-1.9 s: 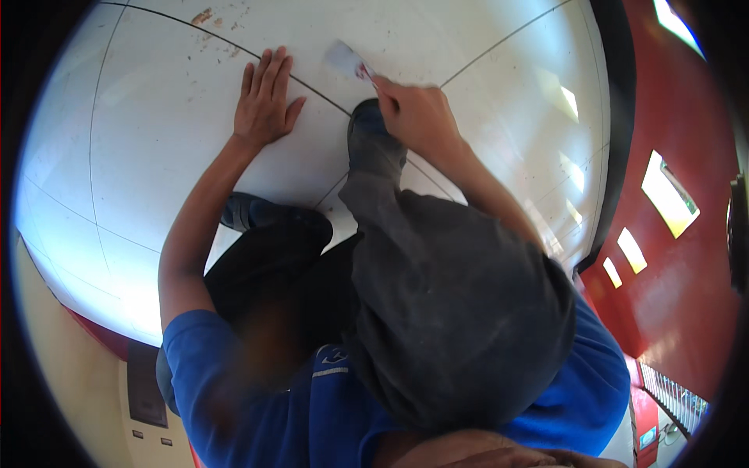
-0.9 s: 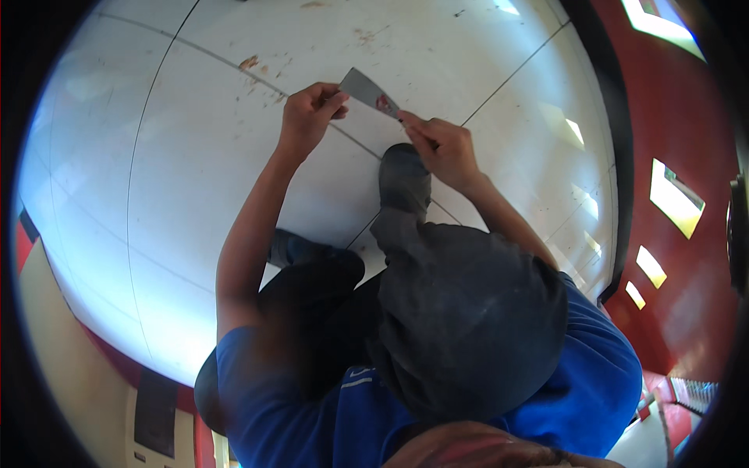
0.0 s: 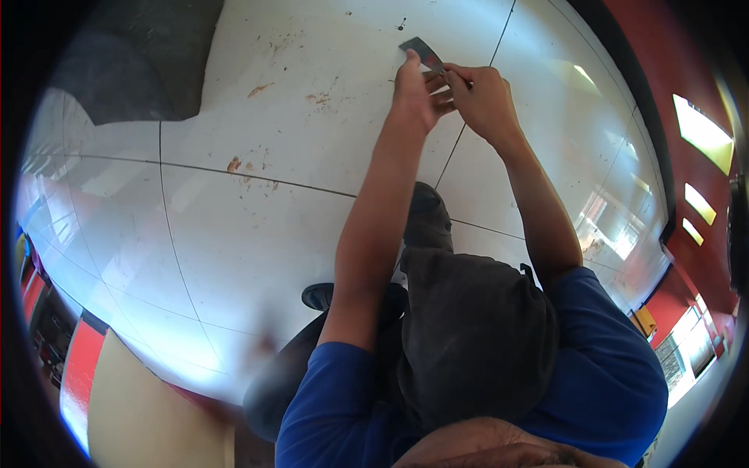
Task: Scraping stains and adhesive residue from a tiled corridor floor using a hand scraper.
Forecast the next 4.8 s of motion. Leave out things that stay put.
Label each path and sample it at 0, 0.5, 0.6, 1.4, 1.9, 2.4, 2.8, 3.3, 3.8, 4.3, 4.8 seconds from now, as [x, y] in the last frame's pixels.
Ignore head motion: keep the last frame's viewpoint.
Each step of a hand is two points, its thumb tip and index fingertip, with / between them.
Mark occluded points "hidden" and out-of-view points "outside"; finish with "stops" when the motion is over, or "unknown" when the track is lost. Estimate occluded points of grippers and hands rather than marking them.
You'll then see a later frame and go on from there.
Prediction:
metal hand scraper: [434, 62] [443, 61] [427, 35] [452, 43] [438, 48] [392, 26] [414, 22] [394, 90] [445, 95] [464, 74] [441, 63]
left hand: [412, 54]/[445, 69] [431, 57]/[450, 54] [424, 32]/[443, 32] [440, 37]/[461, 41] [437, 42]/[445, 43] [425, 26]/[433, 38] [411, 13]/[424, 16] [350, 69]/[346, 59] [216, 166]/[205, 185] [322, 58]/[279, 46] [369, 69]/[355, 42]
right hand: [451, 71]/[444, 66] [462, 72]/[455, 76] [453, 49]/[445, 53] [468, 51]/[466, 44] [456, 55]/[452, 52] [433, 36]/[424, 30] [435, 39]/[432, 34] [433, 114]/[424, 96] [469, 132]/[463, 109] [489, 119]/[487, 90] [471, 115]/[470, 81]

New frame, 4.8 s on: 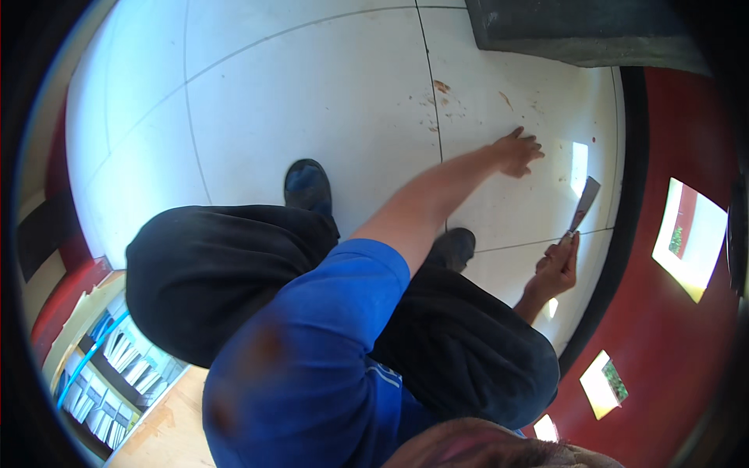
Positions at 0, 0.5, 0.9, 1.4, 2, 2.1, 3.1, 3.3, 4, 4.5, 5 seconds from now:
metal hand scraper: [579, 215] [539, 139] [423, 160] [414, 88] [395, 28] [395, 29] [400, 88] [397, 47] [377, 48] [389, 36] [426, 29]
left hand: [523, 166]/[537, 150] [260, 47]/[255, 28] [339, 58]/[345, 50] outside [254, 37]/[254, 34] [240, 44]/[237, 40] [396, 77]/[413, 86] [396, 43]/[411, 52] [384, 43]/[387, 44] [394, 35]/[401, 40] [430, 31]/[436, 34]
right hand: [566, 243]/[574, 233] [545, 168]/[544, 150] [437, 178]/[430, 179] [412, 130]/[408, 127] [400, 40]/[392, 49] [402, 43]/[396, 51] [400, 97]/[403, 93] [394, 55]/[395, 55] [379, 50]/[382, 57] [387, 44]/[392, 44] [421, 31]/[427, 41]

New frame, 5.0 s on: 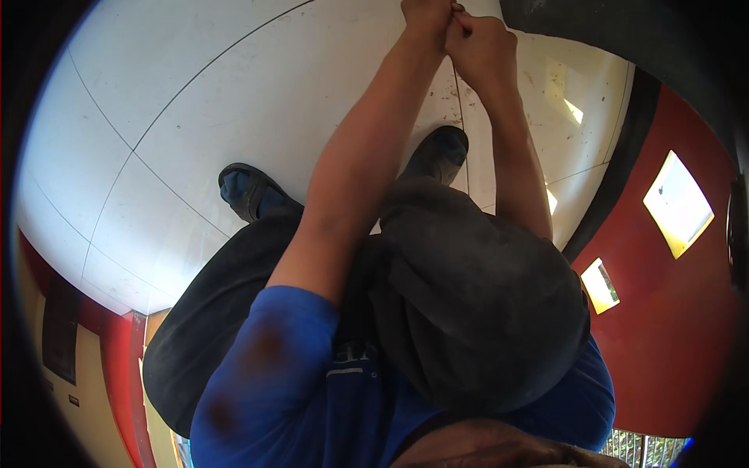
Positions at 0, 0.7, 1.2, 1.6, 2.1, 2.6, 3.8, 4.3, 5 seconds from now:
metal hand scraper: [448, 6] [363, 51] [316, 15] [341, 37] [270, 31] [312, 69] [219, 112] [195, 105] [191, 98]
left hand: [447, 1]/[456, 7] [359, 33]/[376, 37] [314, 1]/outside [331, 14]/[347, 11] [272, 20]/[287, 16] [302, 41]/[317, 39] [229, 89]/[227, 97] [208, 78]/[205, 81] [194, 77]/[194, 79]
right hand: [452, 22]/[453, 27] [379, 70]/[381, 63] [341, 33]/[339, 26] [356, 50]/[356, 42] [293, 53]/[295, 45] [317, 80]/[315, 71] [211, 129]/[225, 117] [190, 114]/[207, 100] [191, 103]/[206, 91]

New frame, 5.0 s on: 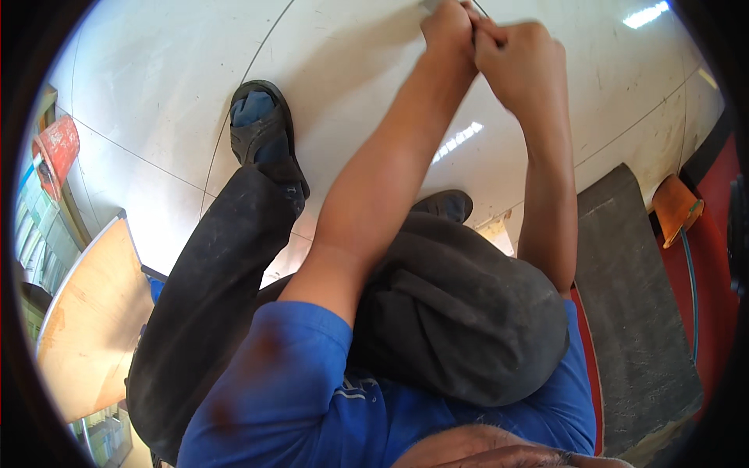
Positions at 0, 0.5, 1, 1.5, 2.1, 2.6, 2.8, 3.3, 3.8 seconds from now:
metal hand scraper: [454, 14] [420, 53] [354, 87] [332, 96] [548, 233] [539, 235] [573, 213] [542, 115] [533, 174]
left hand: [462, 4]/[466, 9] [426, 45]/[424, 49] [343, 68]/[369, 76] [327, 66]/[348, 80] [508, 50]/[496, 5] [538, 84]/[539, 47] [531, 198]/[528, 194] [539, 92]/[549, 106] [537, 159]/[537, 172]
right hand: [486, 42]/[490, 55] [444, 80]/[436, 79] [375, 103]/[371, 102] [358, 122]/[354, 114] [540, 253]/[542, 243] [531, 255]/[532, 244] [562, 230]/[565, 221] [552, 138]/[550, 126] [538, 196]/[536, 186]

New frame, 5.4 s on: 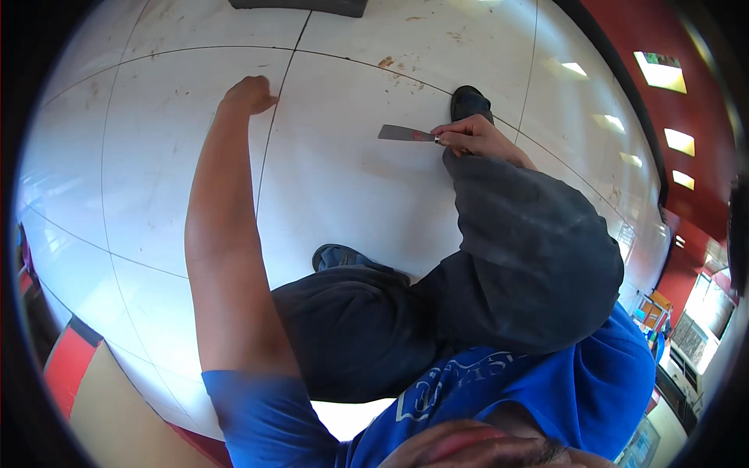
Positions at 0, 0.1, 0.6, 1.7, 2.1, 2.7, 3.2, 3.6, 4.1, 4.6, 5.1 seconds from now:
metal hand scraper: [421, 136] [413, 129] [420, 127] [445, 123] [443, 103] [419, 97] [419, 92] [420, 91] [437, 104] [414, 105] [400, 87]
left hand: [279, 96]/[266, 94] [249, 118]/[236, 118] [282, 91]/[268, 95] [371, 79]/[351, 84] [427, 106]/[453, 123] [417, 98]/[429, 95] [424, 96]/[434, 97] [430, 92]/[432, 87] [426, 98]/[436, 98] [408, 100]/[418, 100] [405, 81]/[417, 82]
right hand: [444, 140]/[434, 137] [438, 134]/[427, 132] [445, 130]/[432, 131] [468, 139]/[458, 137] [464, 110]/[460, 107] [452, 107]/[444, 107] [451, 100]/[449, 101] [452, 99]/[449, 99] [456, 104]/[451, 103] [431, 111]/[431, 113] [430, 91]/[430, 94]

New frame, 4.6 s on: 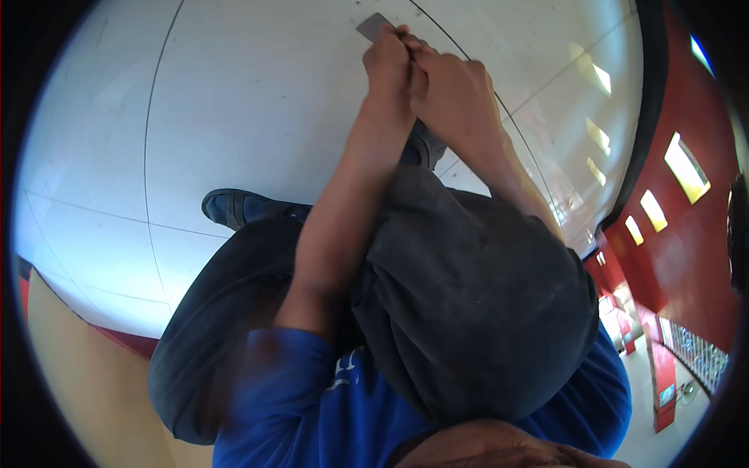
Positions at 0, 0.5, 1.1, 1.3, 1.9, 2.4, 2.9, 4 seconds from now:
metal hand scraper: [396, 40] [389, 6] [406, 5] [415, 25] [390, 46] [373, 13] [423, 1] [436, 40]
left hand: [392, 25]/[406, 34] outside/[419, 9] [407, 19]/[422, 23] [400, 2]/[417, 7] [375, 22]/[387, 25] [380, 8]/[394, 12] outside [435, 31]/[448, 38]
right hand: [416, 65]/[414, 64] [431, 37]/[429, 38] [425, 28]/[424, 30] [435, 40]/[435, 43] [407, 65]/[408, 65] [407, 44]/[411, 46] [430, 16]/[435, 21] [460, 70]/[461, 68]

